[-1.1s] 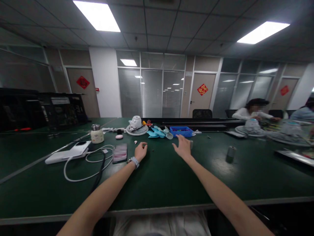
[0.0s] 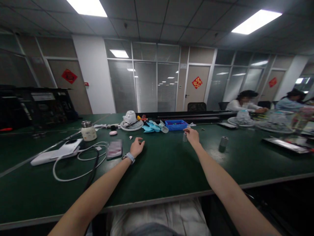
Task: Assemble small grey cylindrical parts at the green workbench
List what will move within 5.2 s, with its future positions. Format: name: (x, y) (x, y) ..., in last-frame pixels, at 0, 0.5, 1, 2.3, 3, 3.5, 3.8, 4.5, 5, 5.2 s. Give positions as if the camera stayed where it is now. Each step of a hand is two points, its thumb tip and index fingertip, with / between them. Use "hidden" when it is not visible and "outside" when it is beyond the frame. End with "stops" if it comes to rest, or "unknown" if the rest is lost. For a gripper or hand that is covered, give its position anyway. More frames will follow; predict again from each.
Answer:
small grey metal cylinder: (184, 137) (186, 136) (173, 138) (155, 144) (183, 136) (186, 137) stops
tiny dark screw: (184, 131) hidden hidden hidden hidden (148, 148) (148, 148) (185, 131) hidden hidden
left hand: (144, 141)/(142, 140) (144, 142)/(142, 140) (147, 141)/(145, 140) (154, 136)/(154, 137) (148, 141)/(147, 140) (141, 138)/(143, 144) (141, 139)/(143, 144) (144, 139)/(145, 145) stops
right hand: (186, 132)/(184, 130) (182, 135)/(185, 130) (170, 139)/(172, 136) (153, 145)/(154, 141) (181, 136)/(184, 134) (155, 144)/(153, 137) (153, 147)/(147, 147) (187, 131)/(185, 130) (183, 135)/(187, 129) (183, 137)/(187, 134)

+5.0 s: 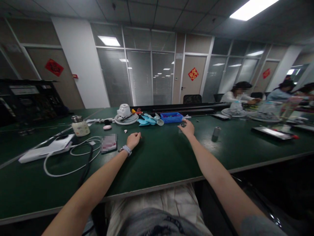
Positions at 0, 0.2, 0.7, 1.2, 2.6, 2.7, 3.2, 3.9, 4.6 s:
small grey metal cylinder: (181, 128) (182, 130) (151, 136) (149, 135) (181, 128) (181, 128) (181, 128) (181, 127) (151, 135)
tiny dark screw: hidden hidden hidden hidden (143, 139) (144, 138) (181, 122) hidden hidden
left hand: (140, 133)/(141, 139) (140, 133)/(141, 139) (150, 131)/(147, 132) (146, 129)/(146, 129) (135, 134)/(136, 131) (135, 134)/(136, 131) (136, 134)/(137, 132) (137, 134)/(137, 132) (150, 131)/(148, 132)
right hand: (178, 126)/(182, 121) (178, 129)/(182, 126) (146, 137)/(147, 133) (145, 138)/(148, 133) (145, 141)/(141, 139) (148, 139)/(143, 138) (183, 124)/(181, 119) (177, 128)/(182, 125) (147, 138)/(149, 133)

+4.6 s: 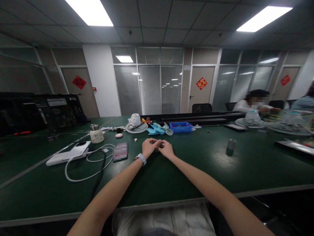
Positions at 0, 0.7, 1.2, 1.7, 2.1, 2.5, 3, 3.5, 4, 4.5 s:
small grey metal cylinder: (160, 145) (161, 143) (196, 139) (196, 139) (196, 139) (196, 139) (196, 139) (194, 139) (161, 145) (160, 146)
tiny dark screw: hidden hidden hidden (152, 149) (171, 137) (195, 133) (196, 135) hidden hidden hidden
left hand: (160, 140)/(157, 142) (154, 145)/(153, 145) (152, 143)/(152, 142) (144, 142)/(147, 141) (146, 142)/(148, 141) (147, 143)/(148, 142) (147, 143)/(148, 142) (149, 143)/(149, 142) (161, 140)/(158, 140) (159, 141)/(159, 140)
right hand: (156, 147)/(158, 142) (159, 144)/(162, 140) (194, 138)/(198, 136) (155, 150)/(152, 146) (174, 138)/(171, 137) (198, 134)/(196, 132) (195, 137)/(195, 134) (189, 139)/(193, 138) (157, 148)/(159, 144) (157, 148)/(159, 145)

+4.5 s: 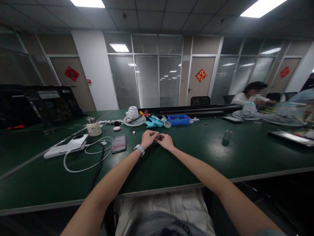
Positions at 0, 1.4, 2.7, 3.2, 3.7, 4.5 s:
small grey metal cylinder: (158, 138) (187, 131) (187, 131) (189, 131) (175, 133) (158, 136)
left hand: (157, 133)/(157, 133) (146, 133)/(146, 134) unknown
right hand: (155, 140)/(157, 137) (152, 141)/(149, 141) (185, 128)/(186, 124) (184, 133)/(188, 127) (172, 133)/(175, 131) (156, 139)/(159, 136)

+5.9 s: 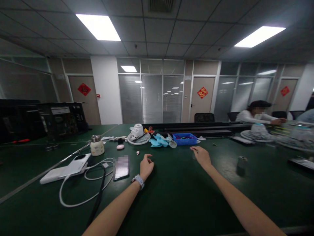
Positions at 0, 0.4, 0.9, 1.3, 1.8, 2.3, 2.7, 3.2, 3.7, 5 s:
small grey metal cylinder: (194, 155) (194, 155) (194, 155) (196, 154) (164, 159) (165, 161) (165, 161) (193, 150) (193, 154) (193, 154)
left hand: (151, 163)/(151, 156) (152, 162)/(152, 155) (152, 162)/(152, 156) (153, 162)/(152, 156) (161, 154)/(159, 153) (164, 155)/(163, 156) (163, 155)/(163, 155) (157, 160)/(156, 159) (158, 158)/(156, 156) (152, 159)/(152, 157)
right hand: (192, 148)/(190, 147) (197, 147)/(195, 146) (196, 147)/(194, 147) (193, 154)/(197, 150) (160, 162)/(163, 158) (160, 163)/(164, 160) (161, 163)/(164, 160) (188, 149)/(191, 146) (189, 152)/(195, 146) (194, 150)/(191, 147)

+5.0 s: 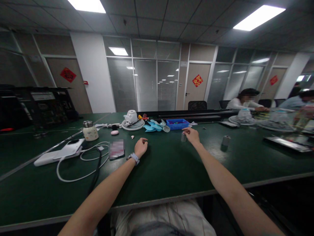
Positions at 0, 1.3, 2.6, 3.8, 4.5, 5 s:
small grey metal cylinder: (184, 137) (182, 138) (156, 145) (186, 136) stops
tiny dark screw: (183, 131) hidden hidden hidden (150, 147) (183, 127)
left hand: (146, 142)/(146, 140) (147, 143)/(147, 141) (157, 139)/(156, 140) (154, 146)/(153, 145) (145, 137)/(145, 139) (147, 138)/(146, 140)
right hand: (185, 133)/(183, 130) (181, 136)/(185, 135) (153, 146)/(156, 143) (184, 134)/(188, 134) (152, 149)/(148, 147) (184, 129)/(180, 126)

